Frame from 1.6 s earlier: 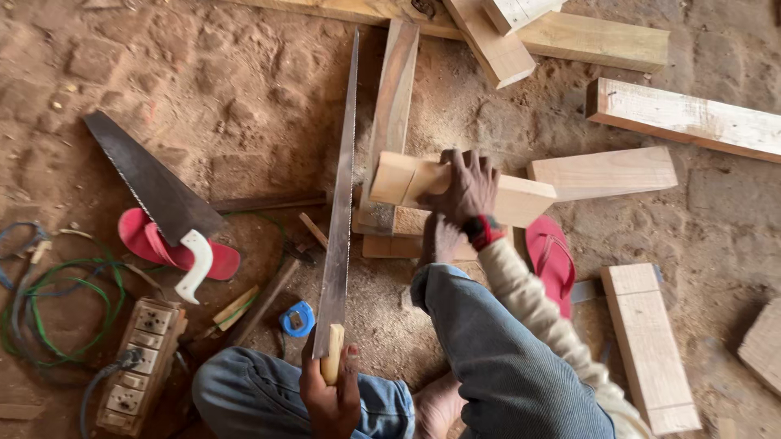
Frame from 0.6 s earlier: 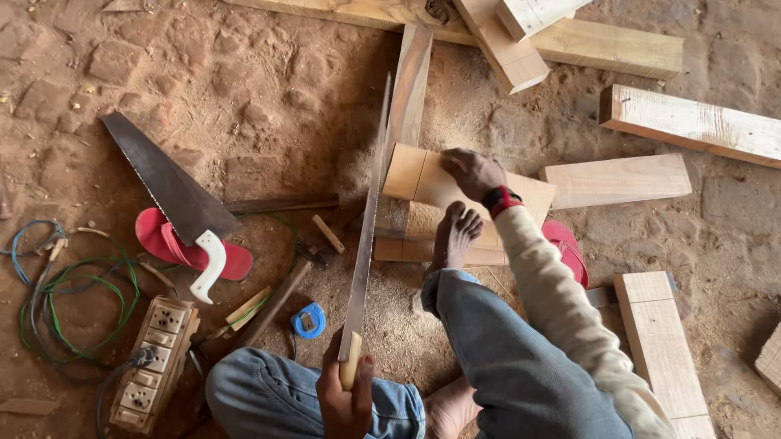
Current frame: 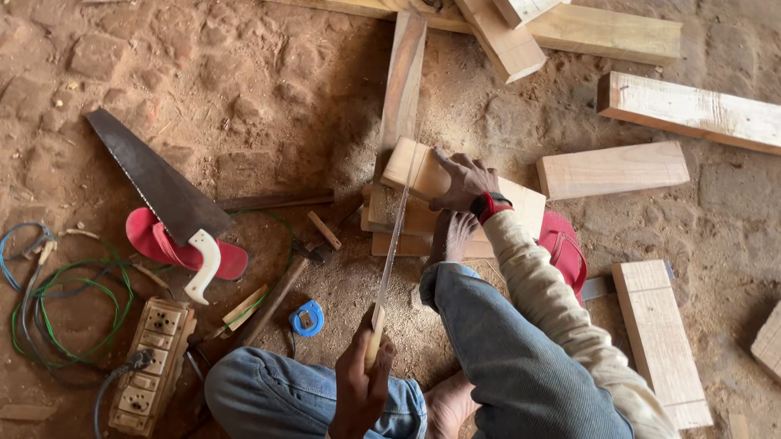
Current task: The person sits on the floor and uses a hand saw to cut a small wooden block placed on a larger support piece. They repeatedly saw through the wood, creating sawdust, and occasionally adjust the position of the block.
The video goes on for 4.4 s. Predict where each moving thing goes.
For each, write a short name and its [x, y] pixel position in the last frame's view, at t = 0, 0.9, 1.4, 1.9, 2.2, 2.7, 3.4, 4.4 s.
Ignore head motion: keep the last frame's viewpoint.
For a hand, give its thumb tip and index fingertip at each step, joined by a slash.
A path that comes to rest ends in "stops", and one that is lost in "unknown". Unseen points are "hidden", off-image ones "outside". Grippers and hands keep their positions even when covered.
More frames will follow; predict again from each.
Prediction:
hand saw with tan wooden handle: [390, 254] [419, 169] [418, 166] [394, 253] [424, 147] [408, 194] [397, 232] [419, 158]
left hand: [386, 346]/[382, 329] [409, 242]/[402, 218] [411, 238]/[407, 225] [375, 346]/[365, 314] [416, 213]/[410, 198] [395, 276]/[391, 254] [386, 319]/[380, 293] [406, 233]/[401, 217]
right hand: [430, 211]/[438, 150] [434, 208]/[442, 150] [431, 203]/[445, 151] [433, 195]/[442, 146] [430, 196]/[440, 149] [437, 183]/[438, 147] [433, 197]/[442, 144] [432, 176]/[435, 139]

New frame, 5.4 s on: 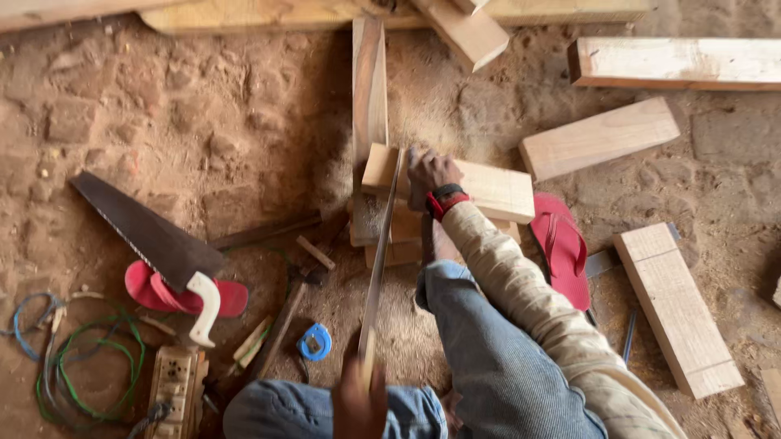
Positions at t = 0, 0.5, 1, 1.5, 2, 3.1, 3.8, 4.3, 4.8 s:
hand saw with tan wooden handle: [379, 262] [320, 221] [355, 243] [339, 258] [352, 256] [362, 254] [389, 235] [401, 155] [382, 284]
pale wooden block with marked lines: [449, 184] [447, 183] [456, 185] [455, 190] [458, 199] [451, 168] [453, 185] stops
left hand: [373, 354]/[366, 337] [337, 379]/[316, 358] [366, 373]/[339, 345] [359, 376]/[331, 353] [370, 372]/[344, 347] [376, 366]/[353, 339] [393, 326]/[389, 309] [407, 216]/[394, 197] [383, 374]/[364, 342]
right hand: [418, 188]/[419, 143] [407, 204]/[417, 144] [421, 198]/[431, 163] [417, 202]/[429, 171] [412, 189]/[432, 191] [415, 195]/[423, 130] [418, 192]/[418, 146] [420, 190]/[419, 145] [416, 184]/[419, 146]

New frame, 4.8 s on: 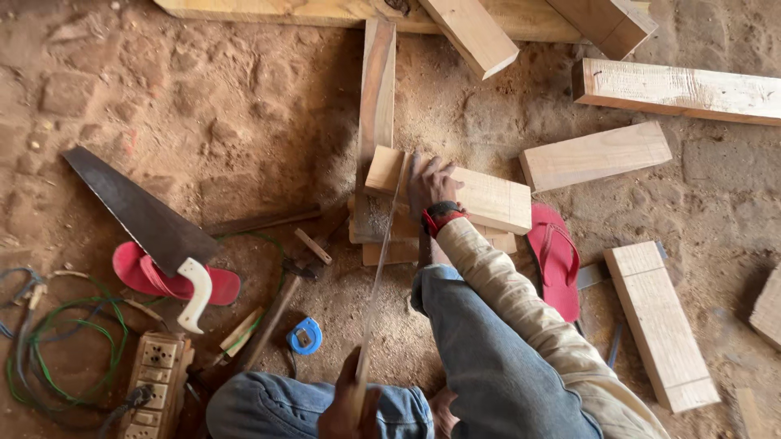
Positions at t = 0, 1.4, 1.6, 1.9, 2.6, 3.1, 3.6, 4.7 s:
hand saw with tan wooden handle: [376, 283] [378, 258] [376, 266] [376, 266] [367, 175] [320, 235] [336, 242] [298, 260]
pale wooden block with marked lines: [449, 191] [449, 188] [450, 187] [450, 188] [452, 188] [463, 189] [455, 195] [479, 145]
left hand: [371, 372]/[353, 340] [369, 362]/[350, 325] [363, 377]/[346, 335] [358, 381]/[342, 337] [371, 311]/[360, 294] [344, 353]/[322, 335] [353, 355]/[330, 334] [336, 358]/[315, 346]
right hand: [415, 186]/[421, 149] [418, 188]/[419, 146] [421, 182]/[421, 142] [420, 172]/[416, 141] [423, 199]/[419, 150] [429, 185]/[415, 146] [415, 196]/[417, 167] [536, 146]/[545, 141]

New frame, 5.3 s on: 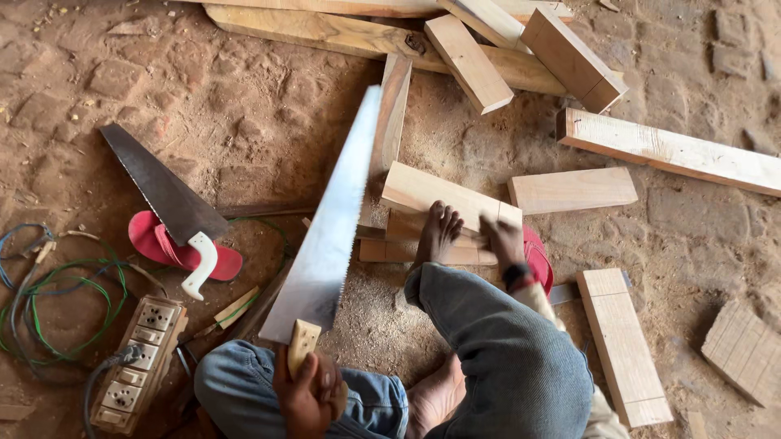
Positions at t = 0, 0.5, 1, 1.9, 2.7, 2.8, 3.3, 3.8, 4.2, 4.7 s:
hand saw with tan wooden handle: [330, 238] [375, 251] [372, 209] [342, 193] [388, 217] [392, 217] [404, 189] [408, 181] [386, 231] [395, 200]
left hand: [310, 355]/[306, 327] [309, 360]/[315, 336] [336, 311]/[338, 281] [344, 289]/[336, 273] [379, 290]/[371, 271] [383, 288]/[378, 273] [397, 250]/[391, 240] [403, 239]/[398, 233] [375, 304]/[370, 290] [385, 272]/[380, 258]
right hand: [482, 216]/[480, 220] [493, 98]/[470, 101] [409, 176]/[402, 184] [395, 223]/[403, 209] [412, 229]/[419, 172] stops

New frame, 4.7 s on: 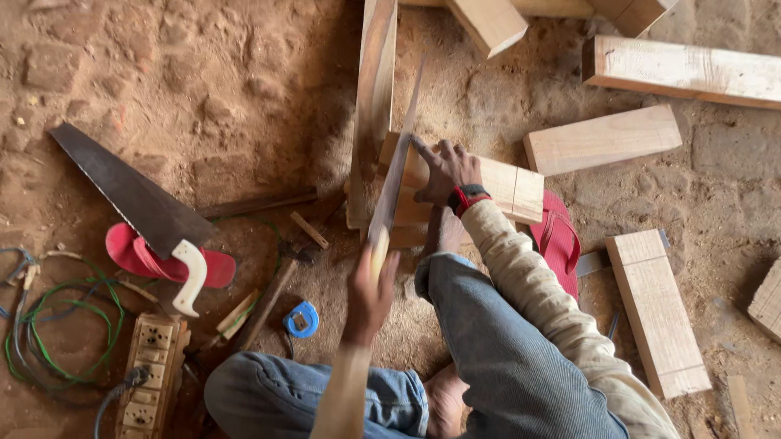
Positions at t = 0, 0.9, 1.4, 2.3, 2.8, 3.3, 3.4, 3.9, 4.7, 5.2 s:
hand saw with tan wooden handle: [394, 177] [380, 247] [403, 145] [382, 235] [408, 122] [391, 197] [405, 138] [377, 247] [381, 231] [382, 223]
left hand: [392, 260]/[384, 244] [373, 343]/[357, 315] [405, 219]/[397, 205] [379, 324]/[366, 299] [408, 196]/[398, 185] [389, 273]/[381, 261] [403, 211]/[396, 204] [375, 340]/[366, 332] [376, 319]/[364, 293] [377, 313]/[364, 292]
right hand: [416, 201]/[416, 135] [417, 197]/[414, 138] [417, 197]/[414, 137] [424, 177]/[414, 136] [412, 187]/[415, 140] [424, 177]/[414, 135] [418, 182]/[415, 137] [428, 178]/[415, 140] [434, 173]/[418, 138] [426, 175]/[415, 139]

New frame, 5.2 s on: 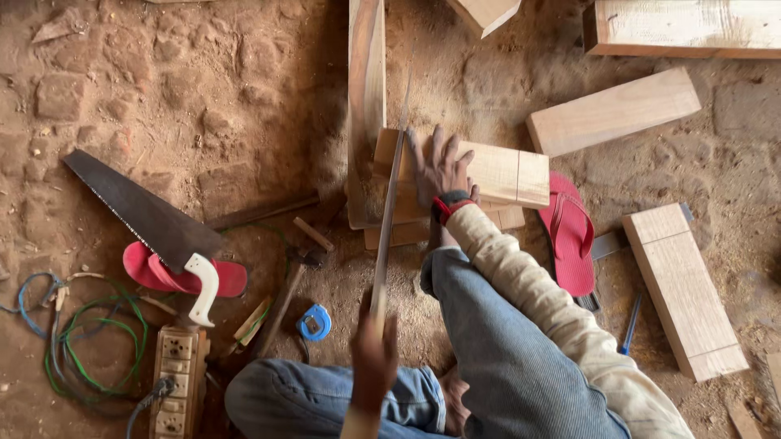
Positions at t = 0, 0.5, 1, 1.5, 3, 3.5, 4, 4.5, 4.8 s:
hand saw with tan wooden handle: [388, 219] [402, 120] [390, 195] [385, 245] [382, 271] [401, 138] [394, 171] [382, 267] [401, 121]
left hand: [390, 310]/[376, 289] [404, 203]/[397, 199] [394, 280]/[385, 271] [386, 336]/[370, 312] [381, 365]/[363, 341] [402, 224]/[394, 214] [398, 245]/[391, 237] [380, 361]/[365, 336] [403, 213]/[395, 207]
right hand: [430, 165]/[416, 130] [425, 179]/[415, 132] [430, 170]/[415, 132] [438, 169]/[420, 136] [448, 156]/[422, 124] [430, 172]/[421, 130] [435, 168]/[421, 128] [433, 168]/[419, 129] [430, 172]/[420, 131]

